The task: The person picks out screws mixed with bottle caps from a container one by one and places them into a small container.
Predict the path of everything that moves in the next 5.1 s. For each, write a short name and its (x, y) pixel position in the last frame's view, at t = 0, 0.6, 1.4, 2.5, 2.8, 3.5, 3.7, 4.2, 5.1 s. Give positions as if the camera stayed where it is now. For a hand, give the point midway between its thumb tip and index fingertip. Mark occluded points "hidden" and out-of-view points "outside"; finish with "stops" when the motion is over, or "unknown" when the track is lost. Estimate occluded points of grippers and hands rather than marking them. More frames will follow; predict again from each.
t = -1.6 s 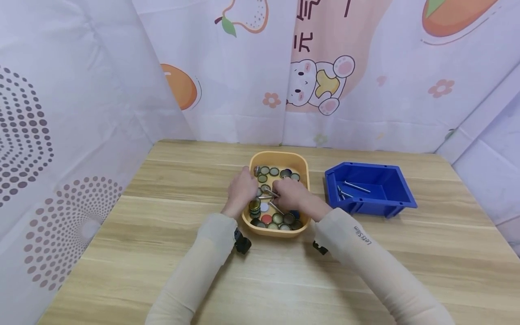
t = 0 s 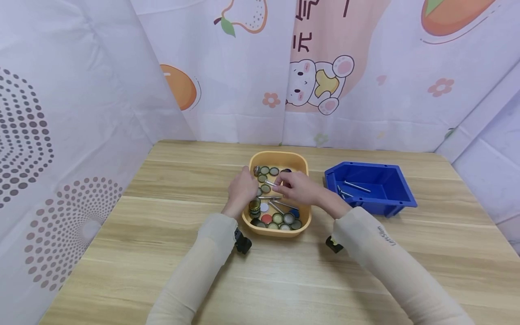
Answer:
long silver screw: (274, 185) (291, 174) (336, 165) (352, 190) stops
right hand: (279, 191) (296, 180) (343, 172) (352, 178) (334, 174) (296, 181) (290, 188) (283, 200) (283, 206)

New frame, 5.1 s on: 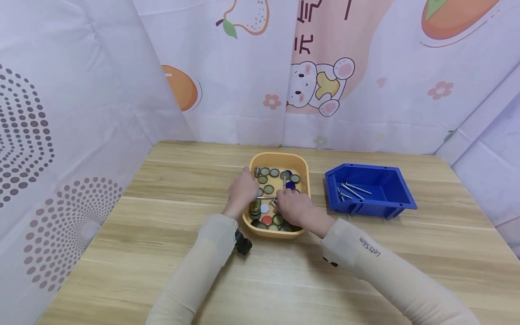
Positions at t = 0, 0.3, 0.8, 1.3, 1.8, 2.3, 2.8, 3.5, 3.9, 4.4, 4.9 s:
long silver screw: (276, 208) (276, 204) (276, 203) (276, 201) (274, 196) (274, 188) (284, 179) (322, 160) (341, 165) (350, 178) (355, 188)
right hand: (283, 207) (283, 205) (284, 202) (281, 204) (277, 201) (278, 193) (288, 186) (328, 168) (349, 170) (359, 181) (365, 188)

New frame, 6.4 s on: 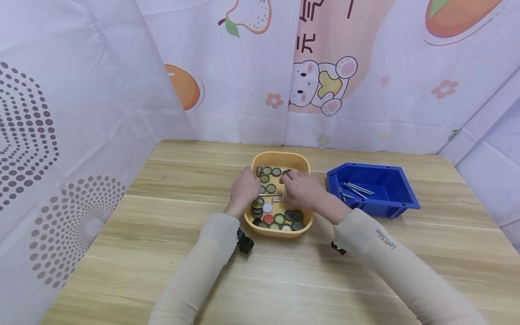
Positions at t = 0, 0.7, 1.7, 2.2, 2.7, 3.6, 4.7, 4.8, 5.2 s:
long silver screw: (271, 195) (270, 196) (273, 197) (274, 197) (274, 196) (280, 178) (333, 157) (337, 160) (350, 172)
right hand: (286, 192) (276, 196) (277, 204) (278, 203) (278, 201) (287, 183) (338, 164) (342, 167) (357, 177)

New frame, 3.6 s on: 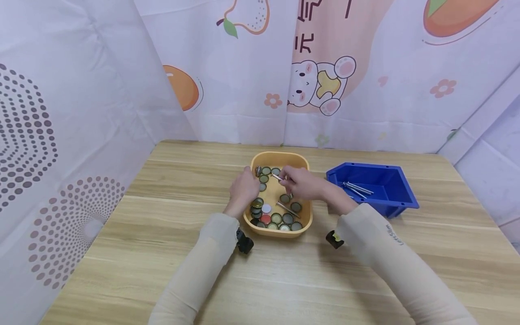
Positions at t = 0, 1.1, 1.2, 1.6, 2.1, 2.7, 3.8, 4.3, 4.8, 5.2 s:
long silver screw: (279, 178) (331, 157) (336, 159) (349, 172) (354, 188) (357, 190) hidden hidden hidden hidden
right hand: (286, 183) (337, 164) (341, 167) (356, 176) (362, 187) (340, 178) (286, 183) (286, 188) (281, 198) (280, 198)

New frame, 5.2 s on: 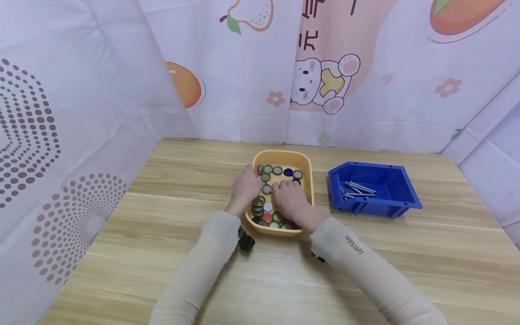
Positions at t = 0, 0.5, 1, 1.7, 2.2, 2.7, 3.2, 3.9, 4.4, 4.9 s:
long silver screw: hidden hidden (277, 194) (275, 192) (274, 188) (280, 182) (313, 165) (348, 170) (356, 185) (357, 188)
right hand: (282, 197) (284, 199) (282, 199) (280, 197) (280, 192) (287, 189) (319, 172) (355, 175) (366, 186) (360, 177)

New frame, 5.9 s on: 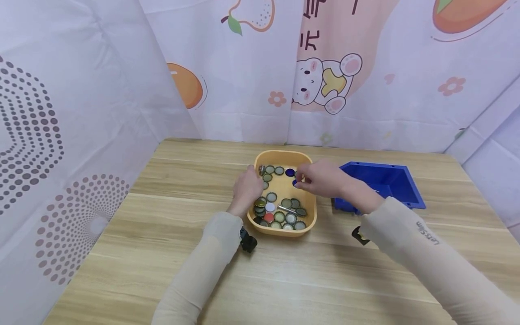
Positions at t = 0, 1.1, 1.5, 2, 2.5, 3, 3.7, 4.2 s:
long silver screw: (288, 210) (286, 209) (283, 208) (281, 199) (280, 201) (280, 200) (279, 204) (276, 198)
right hand: (302, 186) (297, 213) (293, 213) (290, 207) (288, 208) (286, 204) (286, 210) (285, 202)

